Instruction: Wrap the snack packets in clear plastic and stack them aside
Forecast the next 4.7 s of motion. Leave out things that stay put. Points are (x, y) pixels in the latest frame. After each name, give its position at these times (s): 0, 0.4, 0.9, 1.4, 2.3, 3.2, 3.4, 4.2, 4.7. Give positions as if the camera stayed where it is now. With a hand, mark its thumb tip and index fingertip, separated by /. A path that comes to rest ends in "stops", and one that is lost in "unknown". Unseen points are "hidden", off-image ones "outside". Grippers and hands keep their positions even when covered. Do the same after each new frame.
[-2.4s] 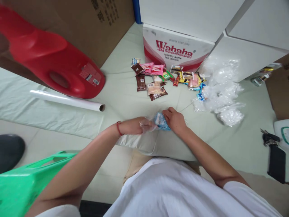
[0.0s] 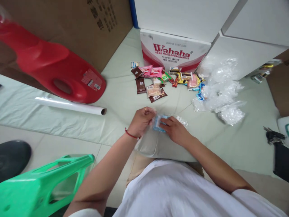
blue snack packet: (160, 124) (168, 124) (162, 122) (161, 122) (167, 122) (164, 122) (170, 124) hidden hidden
clear plastic sheet: (164, 123) (173, 125) (168, 126) (163, 121) (167, 122) (164, 122) (170, 124) hidden hidden
left hand: (158, 112)/(155, 115) (165, 123)/(170, 120) (168, 131)/(172, 122) (167, 132)/(173, 126) (167, 134)/(170, 120) (161, 122)/(163, 126) unknown
right hand: (164, 128)/(158, 127) (182, 114)/(179, 112) (183, 128)/(182, 129) (170, 116)/(170, 112) (161, 144)/(155, 139) (182, 130)/(174, 124) (173, 130)/(170, 126) unknown

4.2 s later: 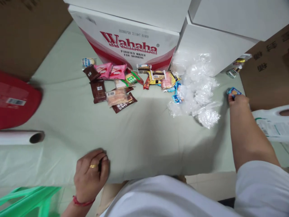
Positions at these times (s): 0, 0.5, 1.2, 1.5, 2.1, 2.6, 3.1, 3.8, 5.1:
clear plastic sheet: hidden hidden hidden (187, 105) (202, 119) (207, 127) (162, 158) (139, 158) hidden
clear plastic sheet: (176, 109) (176, 109) (176, 109) (176, 109) (176, 109) (176, 109) (176, 109) (180, 123) (158, 140)
left hand: (108, 157)/(108, 155) (108, 158)/(107, 156) (108, 155)/(108, 154) (106, 157)/(108, 157) (105, 158)/(107, 159) (150, 162)/(149, 148) (151, 151)/(148, 157) (129, 153)/(125, 159) (154, 150)/(150, 149)

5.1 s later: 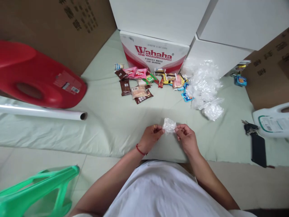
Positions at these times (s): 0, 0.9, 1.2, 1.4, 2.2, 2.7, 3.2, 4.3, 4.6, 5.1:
clear plastic sheet: (169, 125) (168, 131) (169, 135) (169, 140) (165, 130) (167, 130) (161, 123) (171, 124) (167, 121) (169, 122)
left hand: (167, 130)/(163, 132) (162, 135)/(158, 137) (155, 127)/(156, 132) (160, 128)/(162, 135) (156, 129)/(152, 133) (154, 129)/(152, 132) (155, 138)/(157, 137) (169, 126)/(165, 127) (177, 134)/(169, 130) (152, 123)/(149, 125)
right hand: (175, 128)/(176, 128) (177, 129)/(178, 131) (182, 129)/(183, 132) (179, 129)/(179, 132) (176, 124)/(177, 128) (181, 126)/(181, 130) (183, 122)/(179, 126) (180, 125)/(179, 124) (179, 127)/(178, 128) (188, 129)/(189, 131)

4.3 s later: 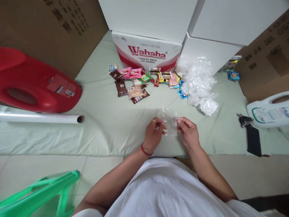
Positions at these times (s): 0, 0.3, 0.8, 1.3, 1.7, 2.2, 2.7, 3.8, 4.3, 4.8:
clear plastic sheet: (169, 122) (165, 119) (167, 119) (168, 125) (167, 126) (171, 124) (167, 127) (153, 124) (161, 126) (163, 129)
left hand: (166, 122)/(163, 124) (174, 130)/(167, 127) (150, 121)/(147, 123) (141, 134)/(138, 134) (144, 126)/(145, 122) (154, 133)/(155, 128) (154, 124)/(153, 127) (125, 139)/(121, 134) (148, 115)/(147, 114) (148, 116)/(150, 117)
right hand: (177, 121)/(176, 121) (176, 123)/(176, 124) (185, 125)/(187, 126) (192, 129)/(193, 130) (174, 127)/(171, 126) (151, 131)/(154, 125) (158, 127)/(156, 129) (173, 125)/(174, 127) (178, 134)/(177, 135) (170, 124)/(175, 113)

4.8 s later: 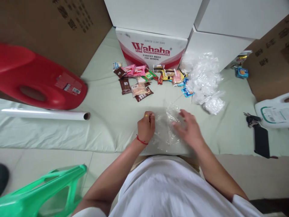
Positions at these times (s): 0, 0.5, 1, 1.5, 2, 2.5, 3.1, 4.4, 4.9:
clear plastic sheet: (166, 128) (159, 129) (161, 131) (162, 131) (165, 123) (165, 125) (165, 125) (160, 128) (160, 128)
blue snack packet: (187, 92) (187, 92) (187, 92) (187, 92) (187, 92) (187, 92) (187, 92) (187, 92) (182, 97)
left hand: (152, 114)/(153, 115) (138, 118)/(138, 122) (147, 135)/(146, 141) (153, 126)/(155, 114) (149, 117)/(150, 109) (148, 114)/(148, 106) (152, 128)/(149, 108) (146, 135)/(150, 111) (144, 136)/(150, 111)
right hand: (173, 122)/(178, 112) (174, 114)/(175, 119) (173, 113)/(175, 119) (175, 113)/(177, 119) (187, 113)/(188, 115) (148, 170)/(141, 160) (182, 106)/(180, 108) (184, 91)/(185, 86) (188, 99)/(179, 93)

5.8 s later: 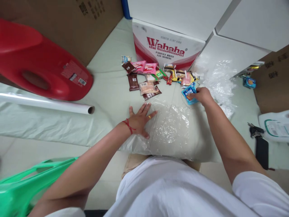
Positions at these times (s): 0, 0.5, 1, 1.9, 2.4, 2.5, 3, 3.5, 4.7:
blue snack packet: (190, 94) (169, 125) (163, 122) (163, 121) (164, 124) (164, 124) (167, 127) (161, 122) (161, 121)
right hand: (188, 95)/(194, 96) (168, 126)/(169, 126) (162, 130)/(160, 115) (164, 128)/(160, 115) (164, 126)/(165, 117) (164, 126)/(164, 117) (170, 128)/(167, 124) (163, 121)/(158, 117) unknown

